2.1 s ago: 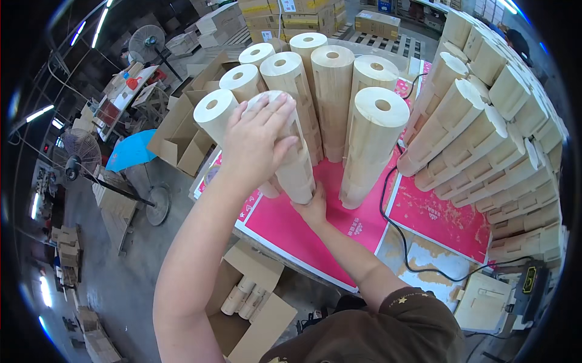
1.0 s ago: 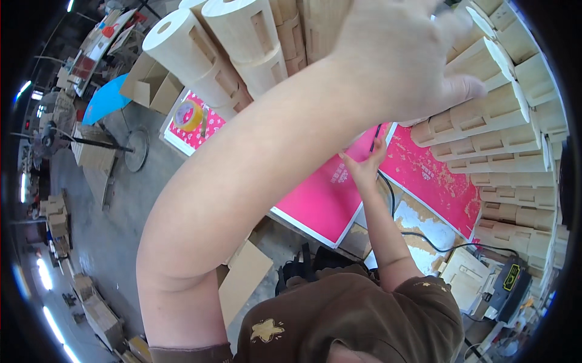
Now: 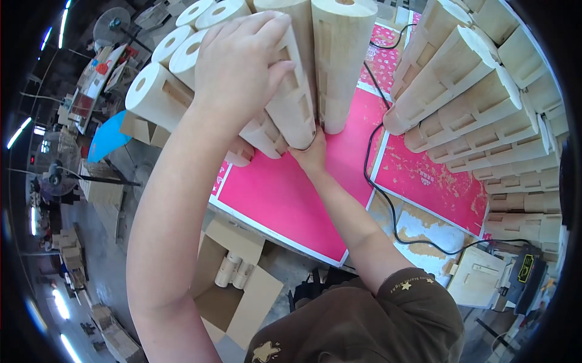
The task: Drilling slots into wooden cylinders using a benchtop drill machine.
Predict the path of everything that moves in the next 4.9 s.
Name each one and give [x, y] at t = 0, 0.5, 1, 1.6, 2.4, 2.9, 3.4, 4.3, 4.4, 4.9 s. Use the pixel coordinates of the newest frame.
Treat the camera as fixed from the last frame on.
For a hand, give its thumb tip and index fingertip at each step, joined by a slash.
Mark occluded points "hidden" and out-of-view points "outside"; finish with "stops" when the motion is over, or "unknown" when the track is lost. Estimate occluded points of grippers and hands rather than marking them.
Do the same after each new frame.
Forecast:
tall stack of wooden cylinders: [291, 89] [277, 92] [262, 88] stops
left hand: [284, 59]/[289, 20] [276, 78]/[273, 23] [298, 288]/[299, 284] [374, 314]/[372, 313] [409, 284]/[406, 283] [411, 285]/[405, 282] [422, 283]/[414, 282] [532, 79]/[511, 24] [527, 67]/[499, 9] unknown
right hand: [289, 147]/[312, 125] [291, 149]/[312, 128] [373, 275]/[384, 267] [388, 335]/[394, 332] [385, 360]/[385, 359] [425, 348]/[423, 348] [453, 327]/[454, 324] [456, 332]/[454, 333] [458, 329]/[456, 330] [454, 337]/[454, 338]

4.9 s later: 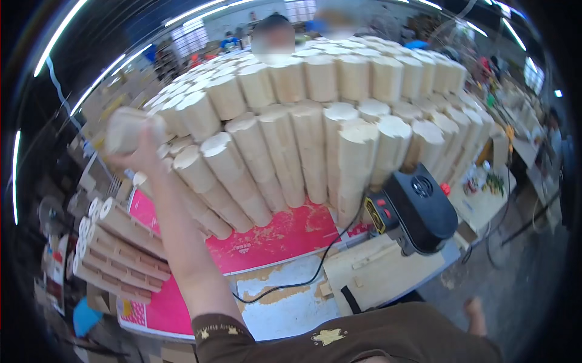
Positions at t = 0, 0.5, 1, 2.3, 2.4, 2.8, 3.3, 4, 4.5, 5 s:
slotted wooden cylinder: [133, 133] [384, 307] [412, 301] [370, 295] [374, 293] [374, 294] [396, 272] [379, 264] stops
wooden holding jig: [379, 254] [379, 254] [379, 254] [413, 277] [411, 274] [412, 274] [415, 263] [401, 253] stops
drill feed lever with red knob: [445, 190] [445, 190] [445, 190] hidden hidden hidden hidden hidden hidden [443, 235]
left hand: [152, 122]/[120, 140] [380, 325]/[380, 298] [408, 318]/[397, 315] [358, 300]/[357, 296] [363, 296]/[363, 297] [366, 297]/[364, 299] [397, 295]/[382, 286] [374, 285]/[366, 273] stops
right hand: [466, 304]/[468, 304] [443, 317]/[450, 293] [419, 314]/[425, 291] [440, 266]/[439, 259] [432, 266]/[430, 259] [430, 264]/[427, 256] [427, 265]/[429, 249] [410, 254]/[418, 233] [447, 178]/[440, 172] [445, 241]/[442, 240]

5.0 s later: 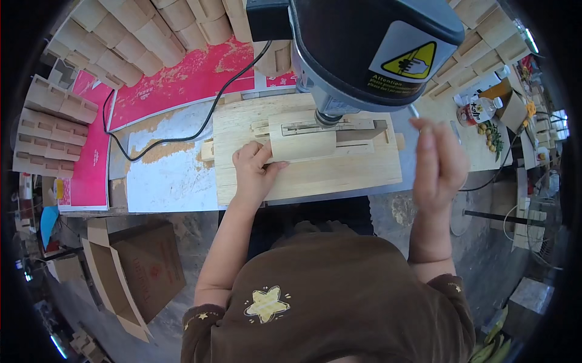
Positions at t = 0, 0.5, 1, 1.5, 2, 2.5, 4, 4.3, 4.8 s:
slotted wooden cylinder: [303, 137] [304, 136] [325, 134] [331, 135] [332, 130] [302, 146] [309, 136] [306, 136] [302, 137]
wooden holding jig: [348, 134] [350, 134] [369, 130] [370, 130] [378, 130] [350, 144] [350, 133] stops
drill feed lever with red knob: [418, 118] [421, 122] [438, 62] [394, 128] hidden hidden hidden hidden hidden
left hand: [283, 167]/[279, 143] [284, 166]/[280, 146] [306, 163]/[303, 139] [306, 162]/[301, 141] [317, 157]/[304, 136] [283, 170]/[276, 155] [293, 167]/[279, 142] [286, 167]/[278, 148] [284, 167]/[280, 146]
right hand: [420, 129]/[414, 125] [419, 129]/[415, 124] [448, 36]/[444, 47] [375, 141]/[375, 132] outside [379, 149]/[378, 133] [366, 139]/[367, 118] [381, 124]/[394, 91] [451, 57]/[442, 58]

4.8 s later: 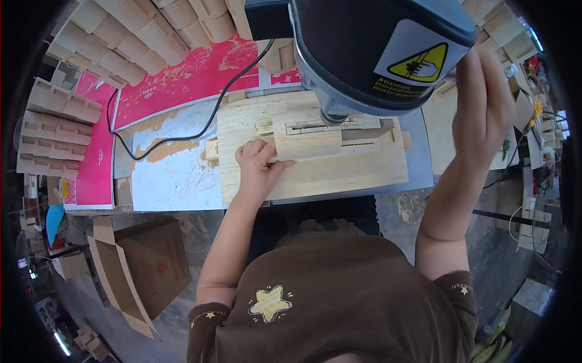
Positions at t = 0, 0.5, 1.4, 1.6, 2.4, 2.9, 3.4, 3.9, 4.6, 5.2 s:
slotted wooden cylinder: [307, 135] [308, 137] [332, 135] [332, 135] [312, 147] [263, 183] [325, 161] [310, 135] [308, 135] [313, 135]
wooden holding jig: [355, 132] [354, 135] [373, 133] [373, 132] [356, 142] [345, 162] [363, 159] [353, 131] [356, 132] [360, 133]
left hand: [289, 165]/[284, 144] [289, 164]/[285, 143] [308, 161]/[306, 139] [309, 161]/[305, 140] [291, 173]/[282, 154] [238, 178]/[241, 191] [312, 192]/[297, 166] [293, 167]/[283, 142] stops
right hand: [459, 56]/[450, 57] [385, 143]/[385, 133] [392, 146]/[388, 134] [386, 145]/[384, 131] [376, 146]/[383, 129] [377, 158]/[382, 142] [373, 163]/[374, 142] [359, 136]/[372, 107] [434, 125]/[427, 117] [468, 61]/[458, 58]

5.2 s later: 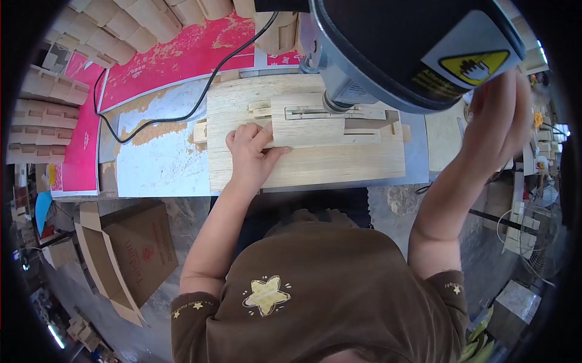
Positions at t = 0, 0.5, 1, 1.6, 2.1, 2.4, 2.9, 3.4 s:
slotted wooden cylinder: [308, 121] [331, 119] [332, 118] [325, 116] [104, 158] [81, 146] [79, 132] [79, 132]
wooden holding jig: [357, 122] [379, 121] [380, 121] [372, 121] [339, 151] [352, 156] [346, 154] [335, 153]
drill feed lever with red knob: hidden hidden [420, 137] hidden hidden hidden hidden [467, 52]
left hand: [285, 152]/[279, 125] [303, 150]/[300, 123] [304, 149]/[300, 124] [308, 144]/[294, 124] [104, 177]/[91, 169] [84, 147]/[73, 147] [77, 54]/[61, 64] unknown
right hand: [487, 65]/[475, 59] [457, 122]/[445, 113] [417, 142]/[414, 125] [402, 115]/[401, 96] [393, 161]/[395, 150] [395, 166]/[398, 154] [390, 170]/[394, 160] [380, 173]/[386, 161]

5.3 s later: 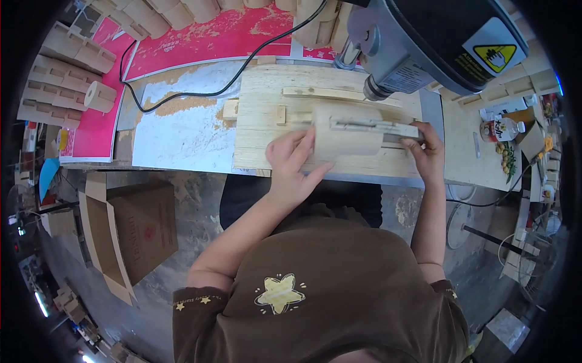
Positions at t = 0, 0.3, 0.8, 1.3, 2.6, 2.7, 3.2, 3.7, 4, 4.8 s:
slotted wooden cylinder: [347, 130] [340, 109] [335, 111] [337, 111] [348, 118] [347, 119] [353, 114] [303, 120] [280, 134] [348, 115]
wooden holding jig: [388, 133] [383, 115] [383, 117] [384, 117] [391, 120] [390, 121] [401, 121] [377, 122] [363, 132] [387, 120]
drill feed lever with red knob: hidden hidden hidden [449, 124] [408, 114] [406, 112] [444, 78] hidden hidden hidden
left hand: [326, 166]/[311, 129] [321, 141]/[313, 109] [309, 137]/[309, 110] [309, 138]/[306, 114] [326, 139]/[327, 114] [325, 138]/[325, 114] [334, 138]/[327, 117] [283, 142]/[276, 124] [258, 128]/[256, 137] [325, 152]/[317, 115]
right hand: [402, 141]/[408, 126] [398, 122]/[404, 108] [505, 17]/[496, 7] [449, 139]/[443, 124] [410, 127]/[414, 119] [414, 126]/[418, 119] [463, 36]/[460, 25] [407, 130]/[409, 113] [396, 137]/[399, 120] [398, 129]/[402, 109]

